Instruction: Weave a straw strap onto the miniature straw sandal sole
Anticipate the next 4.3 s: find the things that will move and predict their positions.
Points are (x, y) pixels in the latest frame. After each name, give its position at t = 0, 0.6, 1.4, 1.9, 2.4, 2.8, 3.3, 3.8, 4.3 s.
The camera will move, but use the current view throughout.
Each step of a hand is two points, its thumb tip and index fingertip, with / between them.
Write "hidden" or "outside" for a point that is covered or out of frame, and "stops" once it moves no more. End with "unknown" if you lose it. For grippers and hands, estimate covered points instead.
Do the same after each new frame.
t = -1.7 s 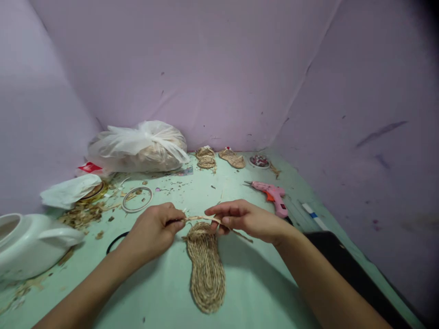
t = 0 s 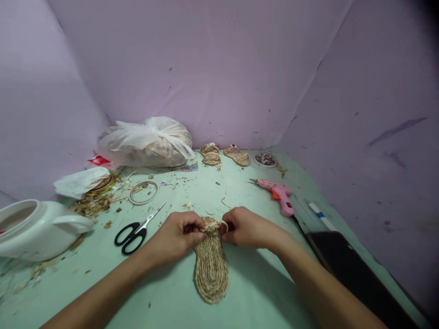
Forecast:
woven straw sandal sole: (211, 260) (211, 260) (211, 260) (211, 260) (211, 260) (211, 260) (208, 251) (210, 253) (212, 256)
twisted straw strand: (225, 225) (225, 225) (239, 221) (210, 246) (262, 235) (262, 234) (269, 238) (277, 242) (277, 241)
left hand: (204, 236)/(204, 237) (188, 236)/(192, 237) (185, 238)/(191, 239) (194, 252)/(200, 258) (189, 245)/(189, 253) (192, 245)/(193, 249) (193, 234)/(194, 235) (198, 233)/(197, 235) (198, 235)/(197, 239)
right hand: (228, 239)/(228, 241) (225, 241)/(227, 240) (242, 234)/(243, 231) (205, 252)/(200, 253) (209, 240)/(207, 247) (211, 241)/(209, 247) (212, 234)/(214, 204) (204, 239)/(206, 214) (204, 241)/(206, 219)

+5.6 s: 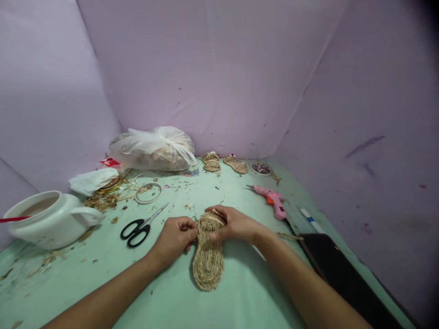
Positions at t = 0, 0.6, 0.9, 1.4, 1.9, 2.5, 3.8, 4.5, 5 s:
woven straw sandal sole: (209, 250) (208, 248) (207, 243) (206, 248) (208, 241) (206, 247) (209, 251) stops
twisted straw strand: (285, 236) (294, 238) (292, 240) (279, 237) (265, 224) (277, 234) (261, 243) stops
right hand: (212, 241)/(205, 215) (217, 234)/(217, 227) (213, 221)/(212, 217) unknown

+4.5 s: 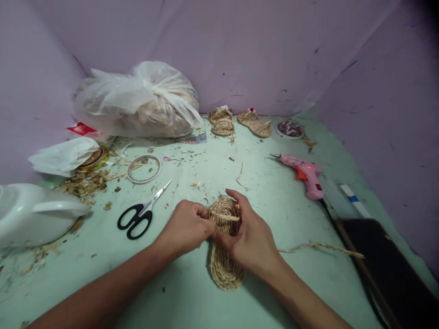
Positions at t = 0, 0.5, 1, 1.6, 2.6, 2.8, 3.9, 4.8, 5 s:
woven straw sandal sole: (224, 249) (225, 246) (228, 239) (228, 240) stops
twisted straw strand: (305, 245) (305, 247) (318, 247) (269, 217) (251, 228) (242, 233) (225, 225) (234, 225) (221, 227)
right hand: (215, 228)/(228, 192) (220, 227)/(228, 194) (256, 202)/(247, 190) (250, 208)/(240, 202) (236, 229)/(237, 228) (227, 232)/(225, 231) (221, 230)/(224, 232) (234, 226)/(230, 230) (231, 231)/(226, 234)

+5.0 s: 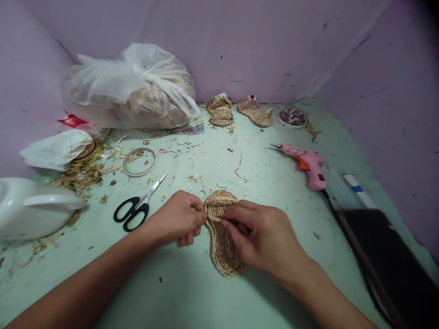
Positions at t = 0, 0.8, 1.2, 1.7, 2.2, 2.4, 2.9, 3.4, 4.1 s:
twisted straw strand: (218, 219) (211, 220) (211, 215) (211, 210) (243, 217) (255, 217) (250, 246) (251, 243) (261, 256)
left hand: (203, 223)/(202, 227) (201, 222)/(201, 226) (205, 217)/(205, 219) (205, 217)/(205, 215) (207, 216)/(206, 219) (208, 215)/(206, 220) (209, 215)/(206, 220) (211, 218)/(206, 224) (213, 218)/(207, 226)
right hand: (228, 223)/(223, 226) (221, 225)/(221, 232) (220, 221)/(221, 228) (217, 217)/(218, 224) (258, 226)/(250, 210) (264, 223)/(257, 219) (251, 220)/(243, 219) (246, 215)/(240, 216) (252, 212)/(246, 211)

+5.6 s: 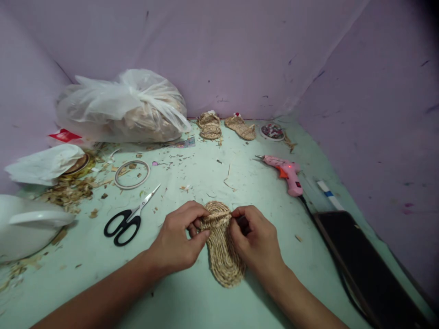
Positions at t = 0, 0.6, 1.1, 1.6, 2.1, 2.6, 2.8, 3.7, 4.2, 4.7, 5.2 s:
twisted straw strand: (226, 216) (226, 219) (255, 274) (256, 276) (258, 284) (256, 273) (255, 282) (257, 281) (223, 221) (231, 224) (229, 238)
left hand: (204, 232)/(211, 220) (202, 232)/(211, 219) (201, 231)/(211, 220) (188, 220)/(193, 215) (193, 235)/(197, 236) (196, 230)/(193, 231) (199, 230)/(195, 220) (200, 230)/(196, 224) (200, 231)/(196, 227) (190, 229)/(194, 216) (200, 223)/(204, 221)
right hand: (237, 221)/(232, 219) (234, 225)/(231, 223) (239, 228)/(232, 225) (239, 229)/(235, 219) (232, 232)/(230, 212) (241, 231)/(237, 225) (237, 233)/(230, 228) (233, 224)/(227, 225) (227, 226)/(228, 222) (227, 226)/(231, 216) (227, 223)/(225, 229)

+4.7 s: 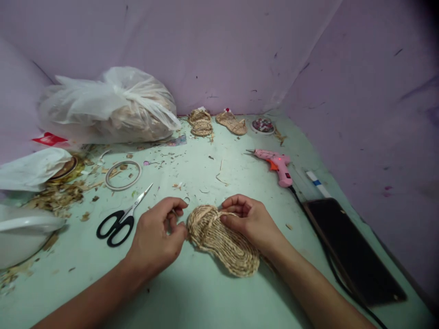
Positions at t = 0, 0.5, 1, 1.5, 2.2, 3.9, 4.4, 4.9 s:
woven straw sandal sole: (221, 241) (216, 242) (217, 248) (216, 257) (216, 252) (214, 251) stops
twisted straw strand: (222, 218) (220, 231) (253, 257) (253, 255) (258, 260) (213, 222) (223, 220) (223, 219)
black-handled scissors: (125, 217) (125, 217) (125, 217) (125, 217) (125, 217) (125, 217) (129, 214) (146, 212)
left hand: (182, 225)/(187, 213) (193, 219)/(197, 217) (196, 220)/(199, 218) (199, 222)/(207, 222) (199, 219)/(204, 219) (196, 213)/(202, 212) (119, 227)/(126, 221) (129, 221)/(129, 205)
right hand: (219, 219)/(222, 210) (218, 217)/(217, 223) (219, 230)/(215, 232) (224, 236)/(222, 238) (256, 265)/(249, 258) (223, 224)/(217, 225) (230, 223)/(222, 225) (230, 223)/(222, 223)

